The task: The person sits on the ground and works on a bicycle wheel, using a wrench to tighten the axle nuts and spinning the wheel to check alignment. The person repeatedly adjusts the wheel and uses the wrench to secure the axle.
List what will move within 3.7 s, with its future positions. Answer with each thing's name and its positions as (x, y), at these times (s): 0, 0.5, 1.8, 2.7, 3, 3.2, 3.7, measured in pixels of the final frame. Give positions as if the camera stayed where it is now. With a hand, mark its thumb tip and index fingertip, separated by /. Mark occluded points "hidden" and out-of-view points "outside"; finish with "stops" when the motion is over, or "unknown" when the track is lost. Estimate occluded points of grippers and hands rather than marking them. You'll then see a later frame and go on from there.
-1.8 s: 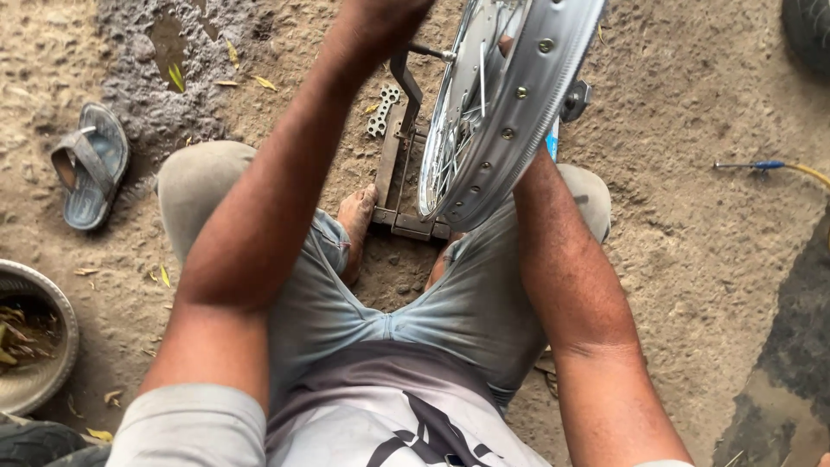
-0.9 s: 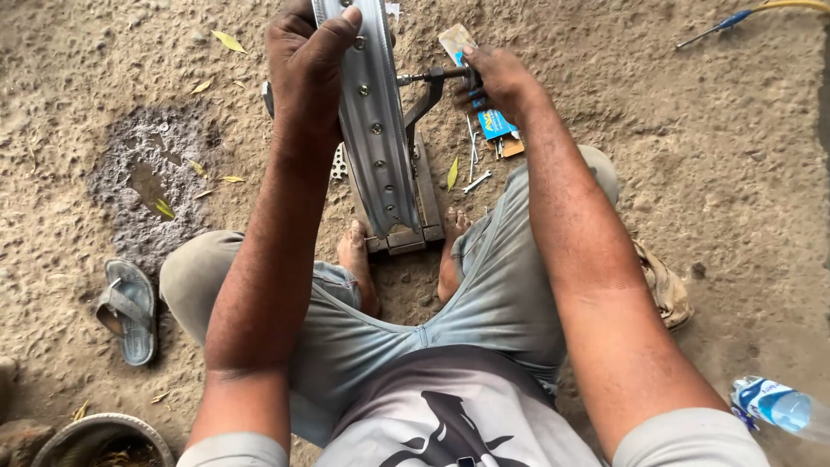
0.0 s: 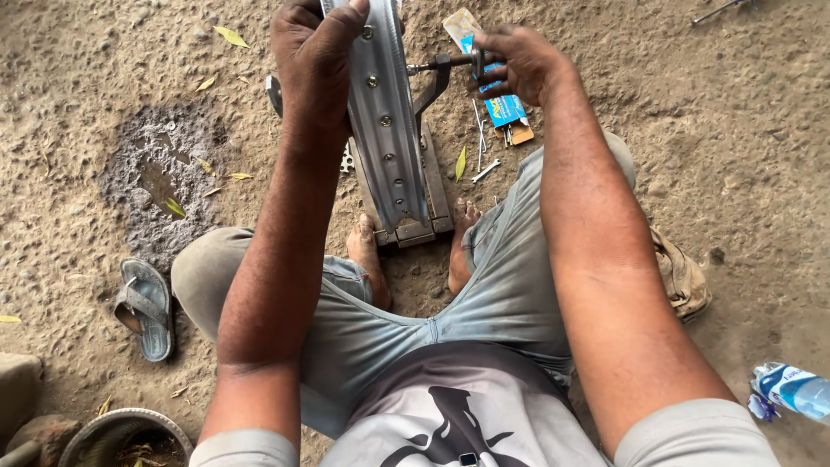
silver spoked wheel: (383, 99) (380, 96) (383, 61) (405, 51) (409, 42) (409, 40) (408, 78)
dark axle screw with knob: (274, 95) (274, 95) hidden (298, 90) (297, 87) (302, 90) (304, 91)
left hand: (357, 8)/(358, 9) (352, 9)/(358, 11) (316, 9)/(324, 8) (292, 64)/(295, 63) (299, 71)/(300, 69) (303, 66)/(307, 72) (290, 70)/(301, 85)
right hand: (480, 44)/(478, 34) (479, 34)/(475, 41) (470, 23)/(468, 38) (474, 24)/(468, 41) (484, 10)/(474, 45) (476, 21)/(475, 54) (479, 22)/(474, 49)

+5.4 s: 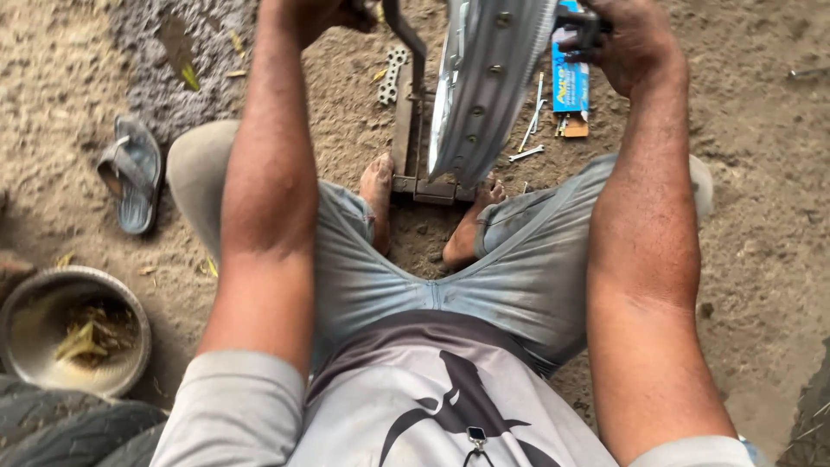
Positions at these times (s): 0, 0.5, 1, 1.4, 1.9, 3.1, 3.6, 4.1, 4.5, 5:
silver spoked wheel: (482, 71) (477, 47) outside outside outside outside stops
dark axle screw with knob: (584, 26) (578, 20) outside outside outside outside (581, 2) (582, 4) (583, 3) outside
right hand: outside/(579, 9) outside outside outside outside outside (555, 4)/outside stops

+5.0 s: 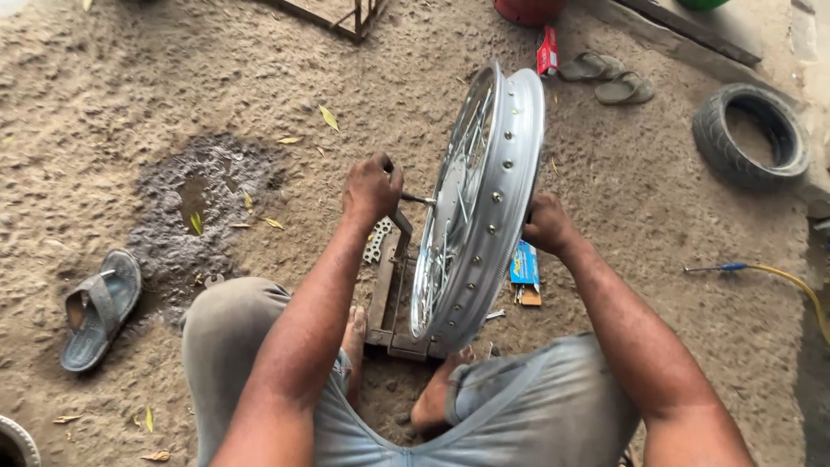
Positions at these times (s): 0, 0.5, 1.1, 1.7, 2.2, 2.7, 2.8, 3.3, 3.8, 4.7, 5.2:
silver spoked wheel: (479, 210) (478, 210) (477, 208) (478, 208) (483, 204) (485, 204) (485, 203) (484, 214) (483, 236) (442, 257) (405, 243)
dark axle screw with knob: (530, 218) (527, 224) (528, 211) (525, 226) (530, 223) (536, 219) (534, 222) (530, 231) (522, 232) (508, 233) (496, 231)
dark axle screw with knob: (402, 195) (401, 196) (400, 197) (398, 198) (402, 198) (403, 201) (402, 200) (399, 202) (398, 202) (384, 203) (357, 191)
left hand: (398, 172)/(389, 175) (398, 173)/(390, 174) (395, 174)/(390, 173) (394, 176)/(387, 175) (398, 176)/(391, 175) (399, 180)/(391, 179) (398, 179)/(388, 178) (393, 180)/(385, 184) (391, 179)/(383, 180) (388, 179)/(378, 175) (378, 171)/(366, 183)
right hand: (504, 219)/(514, 217) (505, 221)/(517, 218) (508, 219)/(513, 221) (506, 222)/(508, 218) (504, 222)/(505, 210) (509, 219)/(511, 214) (508, 221)/(514, 223) (506, 230)/(516, 226) (504, 227)/(509, 219) (491, 244)/(503, 233) (482, 241)/(494, 233)

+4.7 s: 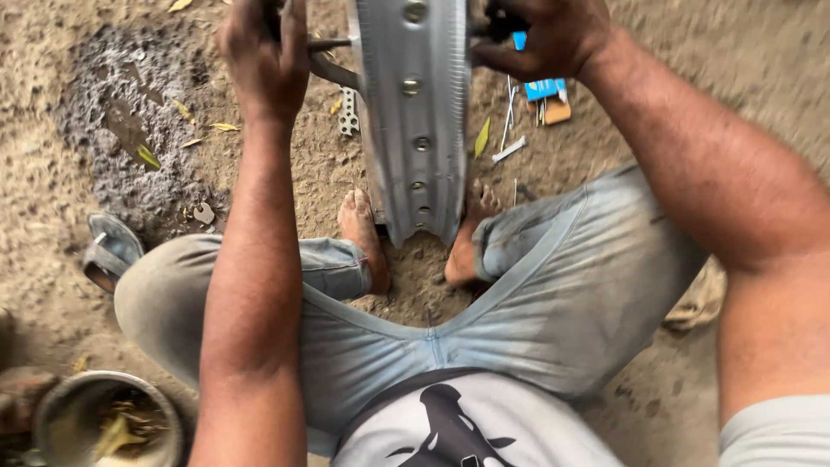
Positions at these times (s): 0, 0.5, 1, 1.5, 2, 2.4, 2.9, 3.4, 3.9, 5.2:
silver spoked wheel: (415, 97) (361, 95) (389, 67) (389, 61) (402, 59) (414, 54) (434, 38) (441, 27) (447, 29) (451, 32)
dark axle screw with knob: (497, 26) (482, 28) (485, 27) (482, 21) (494, 16) (497, 8) (510, 1) outside (520, 9) outside
dark axle screw with knob: (311, 45) (263, 43) (299, 41) (302, 42) (307, 42) (311, 40) (319, 38) (321, 35) stops
left hand: (297, 4)/(283, 3) outside/(272, 24) outside/(276, 24) (293, 0)/(280, 25) (290, 2)/(283, 23) outside/(283, 14) outside/(292, 10) outside/(295, 4) outside/(297, 6) outside/(290, 2)
right hand: (475, 53)/(490, 27) (465, 52)/(479, 33) (466, 53)/(500, 25) (468, 7)/(494, 12) (472, 21)/(502, 15) (483, 4)/(507, 7) (493, 7)/(509, 6) (489, 12)/(507, 9) (486, 9)/(506, 11) outside/(494, 7)

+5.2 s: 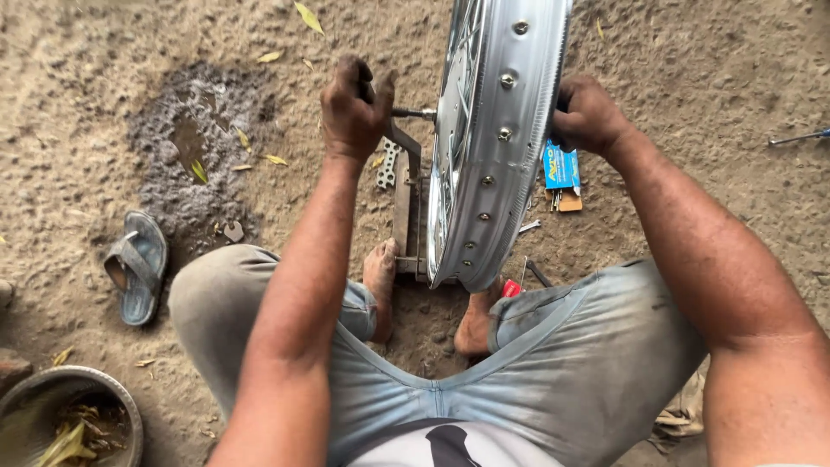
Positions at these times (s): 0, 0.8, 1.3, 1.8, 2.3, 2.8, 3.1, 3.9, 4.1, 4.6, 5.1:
silver spoked wheel: (495, 130) (512, 84) (534, 72) (535, 69) (520, 113) (500, 150) (500, 141) (498, 118) (497, 114) stops
dark axle screw with knob: (393, 112) (423, 89) (421, 96) (421, 97) (408, 104) (397, 109) stops
left hand: (386, 72)/(371, 83) (408, 54)/(391, 61) (406, 62)/(390, 73) (408, 67)/(389, 65) (405, 67)/(383, 80) (388, 74)/(374, 78) (388, 70)/(370, 85) (390, 70)/(375, 88) (390, 72)/(376, 88) stops
right hand: (531, 108)/(534, 119) (572, 103)/(573, 74) (572, 104)/(572, 84) (569, 113)/(570, 96) (554, 124)/(556, 112) (538, 123)/(549, 118) (534, 116)/(550, 118) (530, 115)/(550, 118) stops

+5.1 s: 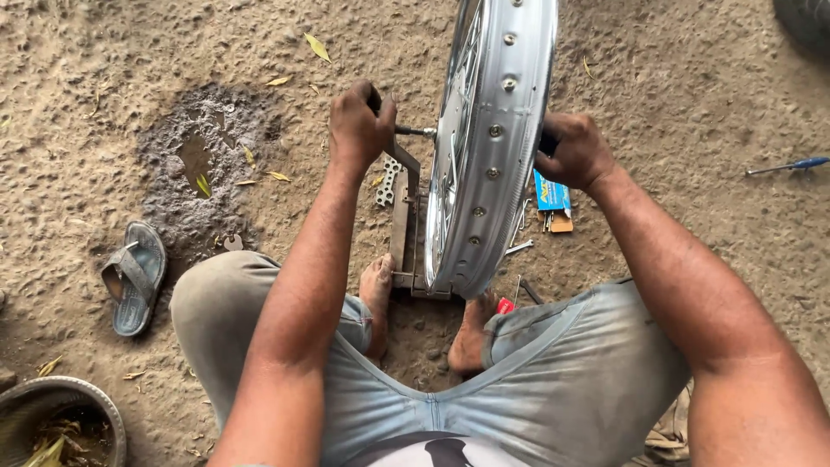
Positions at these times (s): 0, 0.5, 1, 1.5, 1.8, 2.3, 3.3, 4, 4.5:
silver spoked wheel: (490, 136) (489, 136) (492, 132) (492, 127) (494, 130) (488, 132) (483, 136) (486, 145) (458, 174)
right hand: (519, 138)/(538, 145) (521, 136)/(534, 142) (521, 138)/(540, 149) (523, 135)/(536, 141) (525, 128)/(535, 143) (524, 136)/(531, 139) (526, 141)/(535, 143) (523, 140)/(526, 133) (511, 147)/(541, 148)

